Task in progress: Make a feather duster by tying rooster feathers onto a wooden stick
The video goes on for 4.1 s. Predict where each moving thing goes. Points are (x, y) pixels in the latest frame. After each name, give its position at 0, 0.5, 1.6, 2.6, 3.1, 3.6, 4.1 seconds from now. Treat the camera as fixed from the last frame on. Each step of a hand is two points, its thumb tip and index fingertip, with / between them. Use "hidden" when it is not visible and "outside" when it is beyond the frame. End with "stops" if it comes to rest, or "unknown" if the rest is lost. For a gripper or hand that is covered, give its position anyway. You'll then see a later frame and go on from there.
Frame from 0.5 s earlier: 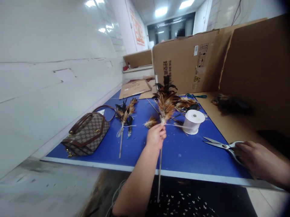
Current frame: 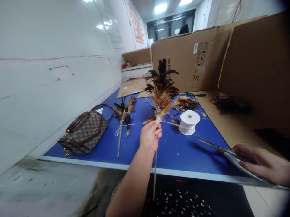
rooster feather duster on a wooden stick: (160, 108) (157, 114) (151, 119) (177, 129) (191, 152) (178, 98) (173, 105)
large metal scissors: (219, 152) (210, 159) (199, 146) (197, 141) stops
left hand: (162, 121)/(162, 121) (157, 127)/(158, 127) (151, 132)/(154, 133) (166, 144)/(167, 135) (168, 149)/(176, 155) (160, 111)/(165, 109) (162, 120)/(166, 119)

